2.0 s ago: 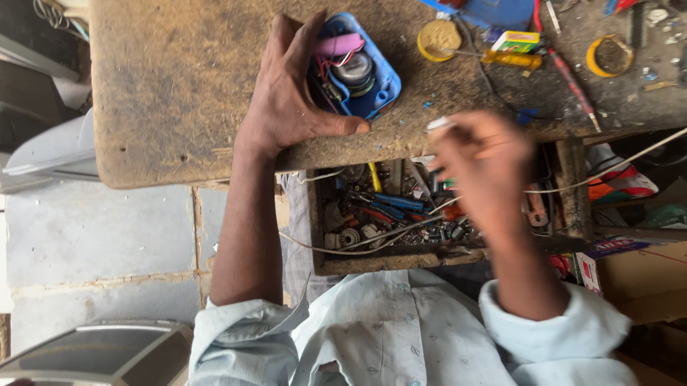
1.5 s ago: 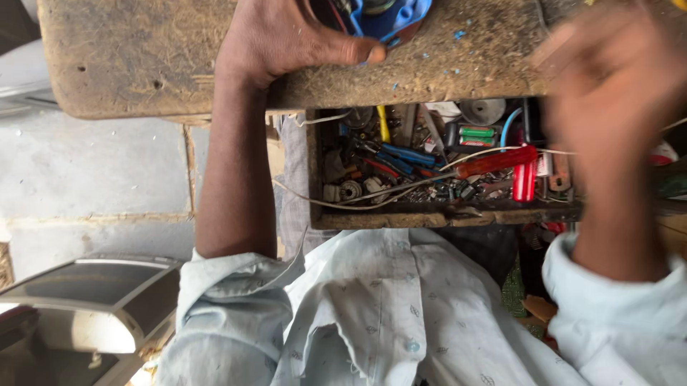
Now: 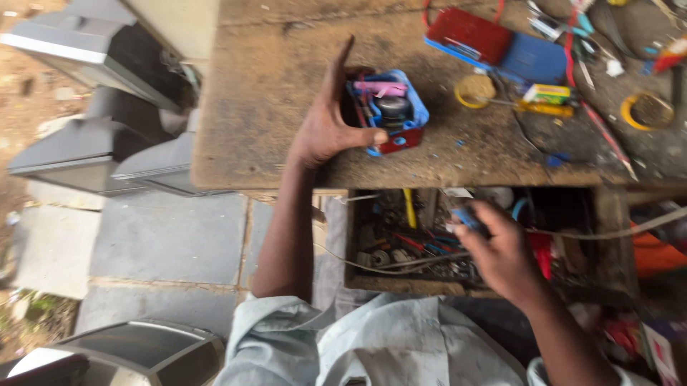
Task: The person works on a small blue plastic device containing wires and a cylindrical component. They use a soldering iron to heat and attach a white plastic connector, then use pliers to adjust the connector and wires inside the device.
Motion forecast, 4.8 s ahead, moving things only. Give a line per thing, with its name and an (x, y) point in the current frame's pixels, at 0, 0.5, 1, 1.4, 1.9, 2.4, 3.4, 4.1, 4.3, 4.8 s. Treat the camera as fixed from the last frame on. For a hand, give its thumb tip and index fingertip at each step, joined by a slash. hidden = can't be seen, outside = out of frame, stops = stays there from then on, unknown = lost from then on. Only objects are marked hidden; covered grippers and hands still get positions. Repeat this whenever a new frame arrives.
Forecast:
soldering iron with black handle: hidden outside outside (682, 256) (604, 232) (493, 201) (483, 202) (465, 210) stops
blue-handled pliers: (467, 219) (448, 233) stops
left hand: (385, 141)/(346, 35) (395, 135)/(363, 44) (397, 142)/(359, 55) (372, 134)/(334, 48) (388, 130)/(346, 43) (398, 134)/(352, 41) (404, 150)/(354, 39) (406, 156)/(361, 52) stops
right hand: (463, 228)/(455, 206) outside (663, 163)/(677, 150) outside (632, 264)/(640, 248) (512, 224)/(533, 205) (499, 225)/(510, 203) (468, 234)/(491, 213) (464, 237)/(486, 217) (474, 235)/(497, 213)

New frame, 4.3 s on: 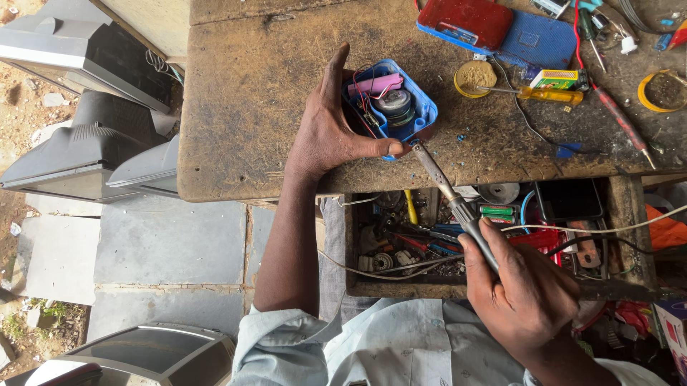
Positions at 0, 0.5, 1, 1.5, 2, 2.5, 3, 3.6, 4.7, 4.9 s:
soldering iron with black handle: (463, 210) (468, 209) (464, 209) (464, 208) (463, 206) (477, 198) (482, 197) (484, 197) (470, 206) (476, 203)
right hand: (467, 239)/(489, 218) (477, 237)/(501, 212) (466, 241)/(490, 217) (466, 237)/(485, 218) (469, 241)/(492, 212) (499, 224)/(498, 204) (513, 220)/(504, 205) (509, 228)/(509, 202) (485, 238)/(498, 211) (501, 229)/(498, 206)

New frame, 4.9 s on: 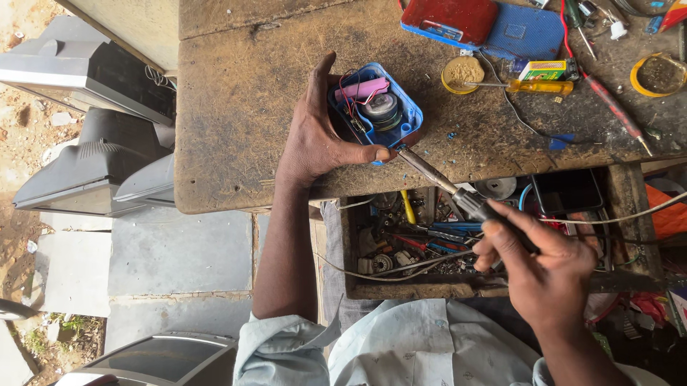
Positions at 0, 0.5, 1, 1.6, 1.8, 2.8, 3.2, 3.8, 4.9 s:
small white plastic connector: (618, 31) (618, 31) (618, 31) (618, 31) (618, 31) (618, 31) (618, 31) (620, 26) (415, 164)
soldering iron with black handle: (469, 202) (474, 206) (469, 206) (464, 210) (464, 209) outside outside outside hidden
left hand: (387, 159)/(329, 54) (389, 160)/(331, 54) (391, 162)/(333, 55) (390, 162)/(334, 54) (394, 163)/(334, 54) (397, 160)/(349, 58) (385, 165)/(330, 59) (385, 167)/(334, 63) (402, 161)/(343, 58)
right hand: (496, 227)/(492, 203) (493, 228)/(497, 207) (489, 233)/(491, 206) (480, 241)/(487, 211) (479, 245)/(487, 216) outside outside (641, 13)/outside (428, 172)/(430, 154)

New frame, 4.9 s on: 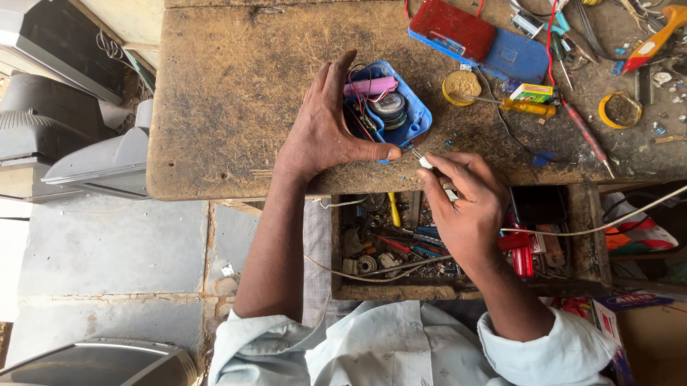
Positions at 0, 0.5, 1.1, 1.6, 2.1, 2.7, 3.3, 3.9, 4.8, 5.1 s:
small white plastic connector: (426, 162) (415, 153) (412, 152) stops
left hand: (396, 159)/(350, 49) (397, 160)/(351, 50) (399, 164)/(352, 53) (395, 169)/(355, 63) stops
right hand: (422, 172)/(429, 155) (414, 163)/(424, 148) (415, 159)/(423, 146) (414, 161)/(421, 151) (416, 160)/(423, 147) (419, 162)/(423, 148) (419, 164)/(421, 153) (423, 159)/(422, 150) (424, 160)/(414, 137) (421, 160)/(414, 138)

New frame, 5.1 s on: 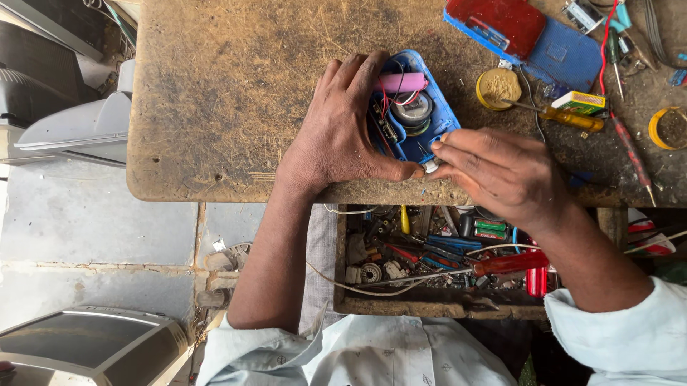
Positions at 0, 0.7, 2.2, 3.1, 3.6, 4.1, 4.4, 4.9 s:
blue and red plastic device with wires and pink battery: (413, 108) (415, 104) (413, 97) (404, 113) (405, 115) (408, 118) (408, 116) (397, 120)
small white plastic connector: (430, 167) (435, 170) (445, 168) (517, 138) (483, 144) stops
left hand: (412, 171)/(379, 50) (416, 175)/(380, 51) (423, 175)/(362, 35) (396, 132)/(327, 5) (400, 135)/(321, 0) (404, 141)/(334, 7) (399, 139)/(333, 5) (388, 150)/(347, 24)
right hand: (440, 171)/(437, 149) (445, 163)/(439, 151) (442, 168)/(451, 160) (523, 154)/(534, 143) (484, 160)/(492, 151) (509, 175)/(527, 157) outside (656, 372)/outside

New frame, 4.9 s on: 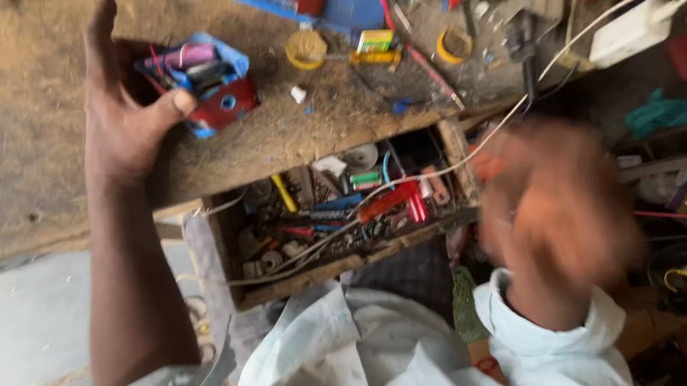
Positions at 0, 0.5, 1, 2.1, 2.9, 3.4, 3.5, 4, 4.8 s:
blue and red plastic device with wires and pink battery: (204, 84) (201, 76) (210, 79) (214, 87) (218, 81) stops
soldering iron with black handle: (526, 48) (522, 47) (509, 55) (326, 168) (324, 175) (329, 172) (329, 171) (322, 179) (324, 177)
left hand: (196, 105)/(115, 10) (197, 93)/outside (209, 100)/outside (241, 124)/outside (246, 136)/(164, 29) stops
right hand: (465, 192)/(502, 167) (520, 84)/(534, 82) (538, 110)/(545, 96) (366, 169)/(373, 153) (353, 176)/(357, 162) (360, 187)/(363, 163) (358, 185)/(360, 161) (352, 183)/(357, 171) (351, 183)/(359, 172)

